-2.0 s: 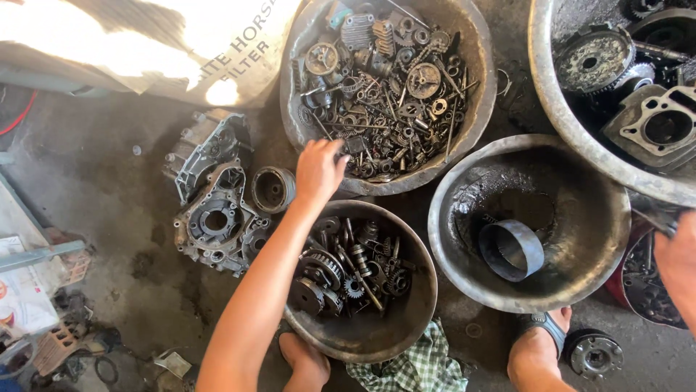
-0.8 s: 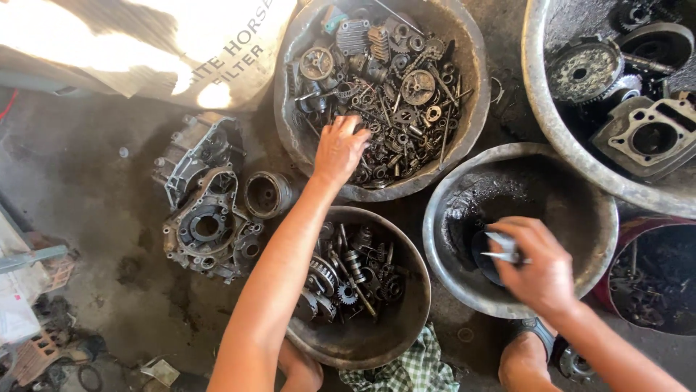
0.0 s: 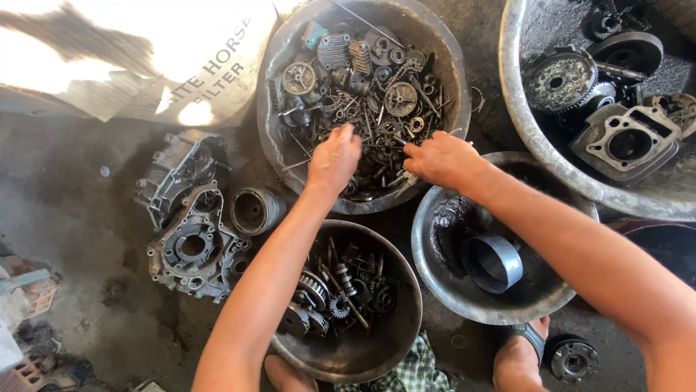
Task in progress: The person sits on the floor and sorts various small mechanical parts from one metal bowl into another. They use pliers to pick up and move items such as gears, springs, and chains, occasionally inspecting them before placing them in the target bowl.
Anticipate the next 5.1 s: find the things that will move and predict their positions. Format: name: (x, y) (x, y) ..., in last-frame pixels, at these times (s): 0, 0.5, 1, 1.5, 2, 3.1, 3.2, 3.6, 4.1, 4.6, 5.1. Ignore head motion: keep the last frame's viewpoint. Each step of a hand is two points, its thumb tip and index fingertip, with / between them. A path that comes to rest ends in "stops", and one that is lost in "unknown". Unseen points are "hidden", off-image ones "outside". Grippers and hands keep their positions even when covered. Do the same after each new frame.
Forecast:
needle-nose pliers: (419, 150) (391, 264) (443, 138) (437, 117) (382, 243) (411, 253) (411, 252) (405, 232) (394, 261) (401, 268) (413, 265)
bunch of long thin bolts: (310, 159) (336, 247) (339, 279) stops
pair of steel bolts: hidden hidden hidden hidden hidden (308, 193) (312, 210) (342, 242) (365, 275) hidden hidden
left hand: (349, 143)/(351, 144) (315, 256)/(320, 255) (322, 232)/(326, 210) (306, 182)/(309, 176) (309, 153)/(311, 158) (309, 195)/(303, 205) (315, 206)/(311, 213) (346, 248)/(345, 246) (372, 296)/(366, 288) (319, 210)/(319, 207) (291, 108)/(291, 113)
right hand: (425, 160)/(421, 165) (380, 271)/(375, 247) (446, 139)/(434, 134) (454, 126)/(453, 117) (375, 257)/(380, 247) (404, 269)/(412, 266) (402, 267)/(411, 265) (383, 245)/(375, 225) (370, 276)/(372, 261) (390, 287)/(395, 279) (403, 278)/(403, 275)

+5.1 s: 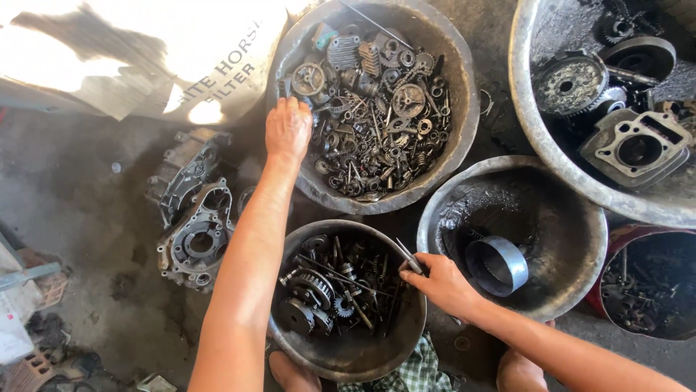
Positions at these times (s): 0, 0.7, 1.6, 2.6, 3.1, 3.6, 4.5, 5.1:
needle-nose pliers: (415, 265) (417, 251) (409, 274) (412, 288) (410, 277) (424, 244) (429, 264) (408, 280)
metal arm with roller: (302, 109) (348, 216) (380, 312) hidden hidden hidden hidden hidden
shift drum with fork: hidden hidden (357, 318) (379, 341) stops
steel shift fork: hidden hidden hidden (327, 123) (334, 124) (357, 206) (391, 260) (388, 284)
left hand: (297, 107)/(296, 112) (319, 221)/(322, 215) (356, 314)/(355, 307) (329, 123)/(330, 117) (332, 110)/(340, 120) (338, 183)/(350, 194) (388, 290)/(394, 286) (342, 165)/(342, 160)
right hand: (405, 278)/(405, 275) (397, 261)/(394, 244) (394, 288)/(398, 282) (409, 300)/(414, 296) (405, 289)/(408, 287) (402, 253)/(392, 239) (410, 271)/(391, 258) (396, 296)/(394, 289)

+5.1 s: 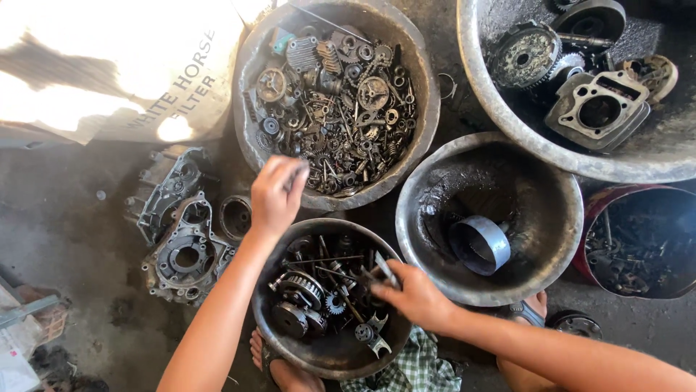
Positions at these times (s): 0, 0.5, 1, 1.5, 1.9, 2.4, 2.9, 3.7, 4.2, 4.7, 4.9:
needle-nose pliers: (389, 274) (383, 285) (396, 261) (406, 259) (404, 257) (407, 255) (399, 254) (400, 255) (408, 248) stops
cylindrical metal housing: (328, 82) (322, 81) (315, 134) (359, 277) stops
round spoked metal plate: (271, 85) (271, 85) (271, 85) (271, 85) (260, 100) (226, 114) (241, 116) (331, 266) stops
finned metal cover: (302, 53) (302, 53) (302, 53) (302, 53) (302, 53) (302, 53) (302, 53) (302, 53) (301, 55) (301, 56) (291, 70)
metal pump with teal gasket: (282, 40) (282, 40) (282, 40) (282, 40) (282, 40) (282, 40) (282, 40) (282, 40) (286, 45) (290, 50) (307, 70)
left hand: (306, 169)/(306, 164) (323, 82)/(312, 75) (298, 132)/(304, 125) (298, 166)/(298, 171) (267, 105)/(259, 101) (240, 110)/(237, 108) (251, 121)/(244, 98) (309, 219)/(306, 212) (301, 81)/(270, 20) (295, 78)/(317, 50) (291, 93)/(299, 52)
right hand: (378, 292)/(377, 285) (378, 296)/(375, 288) (388, 274)/(381, 268) (395, 267)/(388, 266) (393, 266)/(388, 266) (394, 262)/(389, 263) (388, 265)/(382, 264) (390, 268)/(384, 268) (397, 258)/(390, 259) stops

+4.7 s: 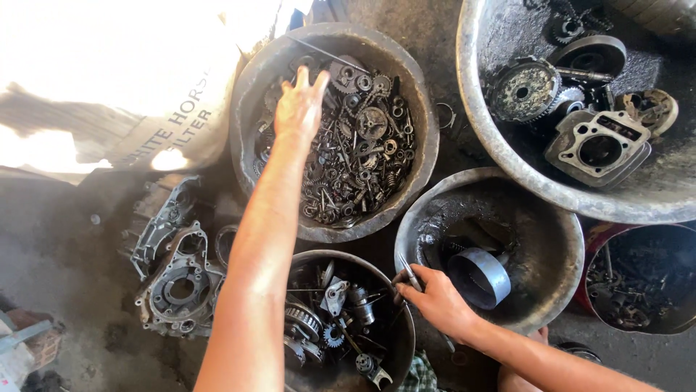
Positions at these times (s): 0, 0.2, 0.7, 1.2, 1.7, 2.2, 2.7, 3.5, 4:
needle-nose pliers: (413, 279) (413, 278) (414, 286) (412, 285) (411, 282) (406, 290) (405, 291) (396, 274) (381, 289)
finned metal cover: (304, 85) (295, 101) (307, 292) (369, 357) hidden hidden hidden hidden hidden
metal pump with teal gasket: (294, 78) (311, 99) (338, 274) (344, 298) (344, 298) (344, 298) (344, 298) (344, 298) hidden
round ribbed metal cover: (371, 123) (371, 123) (371, 123) (373, 119) (338, 143) (341, 348) stops
small metal piston: hidden hidden (276, 147) (276, 147) (276, 147) (276, 147) (273, 144) (319, 263) (346, 311)
left hand: (299, 105)/(321, 78) (295, 121)/(303, 82) (296, 307)/(331, 281) (364, 137)/(374, 99) (345, 153)/(346, 137) (289, 213)/(295, 206) (276, 154)/(273, 138) (334, 275)/(311, 248) (355, 324)/(336, 279)
right hand: (403, 289)/(397, 289) (404, 289)/(397, 288) (405, 296)/(399, 296) (403, 296)/(397, 296) (403, 294)/(397, 293) (398, 303)/(393, 302) (398, 303)/(394, 301) (375, 287)/(369, 271) (362, 307)/(349, 285)

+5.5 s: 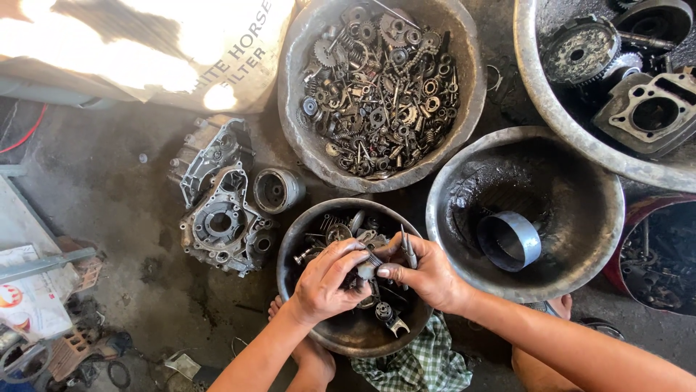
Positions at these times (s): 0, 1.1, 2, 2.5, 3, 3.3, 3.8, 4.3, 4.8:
small metal piston: (369, 265) (371, 251) (365, 259) (371, 252) (376, 251) (376, 251) (373, 248) (367, 253) (366, 253)
left hand: (370, 275)/(364, 254) (379, 271)/(364, 245) (348, 269)/(354, 239) (370, 277)/(363, 242) (374, 274)/(365, 239) (369, 273)/(362, 232) (369, 271)/(364, 237) (355, 271)/(358, 236) (351, 262)/(359, 236)
right hand: (375, 272)/(382, 257) (394, 256)/(387, 247) (387, 266)/(384, 250) (389, 266)/(379, 241) (388, 271)/(380, 238) (390, 274)/(380, 241) (388, 275)/(383, 235) (387, 276)/(379, 240) (386, 272)/(377, 242)

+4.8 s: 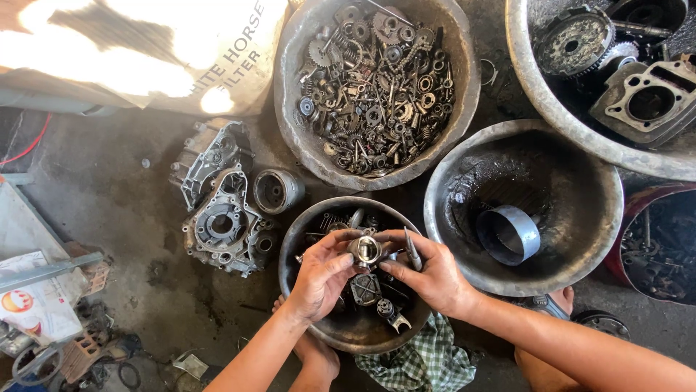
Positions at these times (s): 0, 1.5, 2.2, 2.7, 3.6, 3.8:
needle-nose pliers: (413, 252) (386, 283) (387, 283) (404, 264) (565, 166) (519, 185)
small metal piston: (367, 250) (359, 268) (359, 268) (376, 251) (548, 133) hidden
left hand: (351, 260)/(360, 234) (339, 245)/(371, 259) (341, 243)/(368, 259) (363, 227)/(387, 245) (387, 187)/(385, 174) (320, 144)/(324, 141)
right hand: (387, 270)/(377, 239) (372, 289)/(374, 298) (374, 292)/(374, 297) (393, 276)/(389, 276) (614, 112)/(553, 107) (533, 137)/(497, 144)

